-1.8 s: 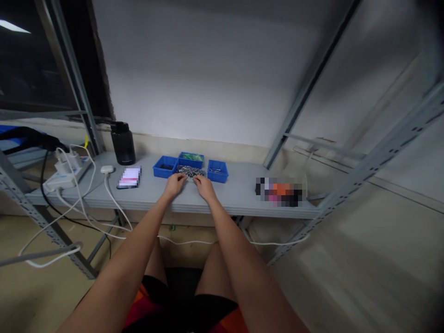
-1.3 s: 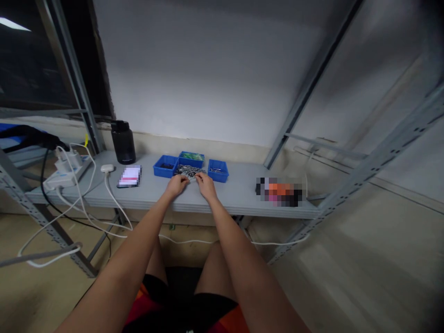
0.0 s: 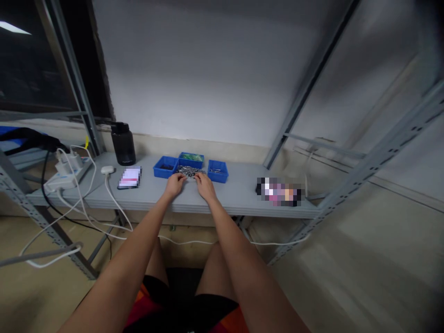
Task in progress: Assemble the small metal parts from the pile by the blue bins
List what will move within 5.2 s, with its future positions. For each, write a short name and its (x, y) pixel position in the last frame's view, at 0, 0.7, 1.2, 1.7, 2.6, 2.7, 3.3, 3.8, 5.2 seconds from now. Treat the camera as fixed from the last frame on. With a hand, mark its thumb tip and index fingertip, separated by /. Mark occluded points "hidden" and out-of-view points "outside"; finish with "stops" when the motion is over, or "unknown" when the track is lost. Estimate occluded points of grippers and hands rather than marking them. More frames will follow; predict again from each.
small silver screw: (196, 176) (195, 176) (191, 180) (207, 172) (214, 172) (214, 172) hidden hidden hidden
right hand: (195, 177)/(192, 178) (195, 177)/(192, 178) (195, 183)/(188, 183) (204, 177)/(205, 169) (208, 176)/(216, 167) (207, 176)/(216, 167) (193, 184)/(192, 180) (193, 183)/(192, 178) (191, 184)/(188, 179)

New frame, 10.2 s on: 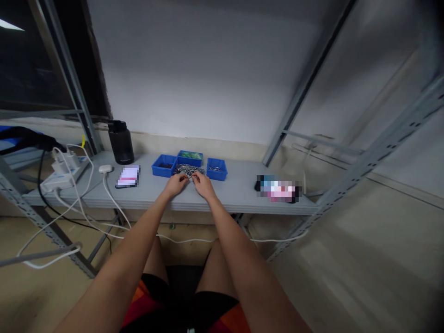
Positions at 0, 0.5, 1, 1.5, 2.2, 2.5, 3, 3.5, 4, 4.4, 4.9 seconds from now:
left hand: (188, 180)/(189, 180) (190, 180)/(191, 180) (187, 182)/(189, 182) (186, 180)/(189, 181) (187, 178)/(190, 178) (179, 168)/(181, 168) (184, 177)/(187, 176) (184, 181)/(184, 181) stops

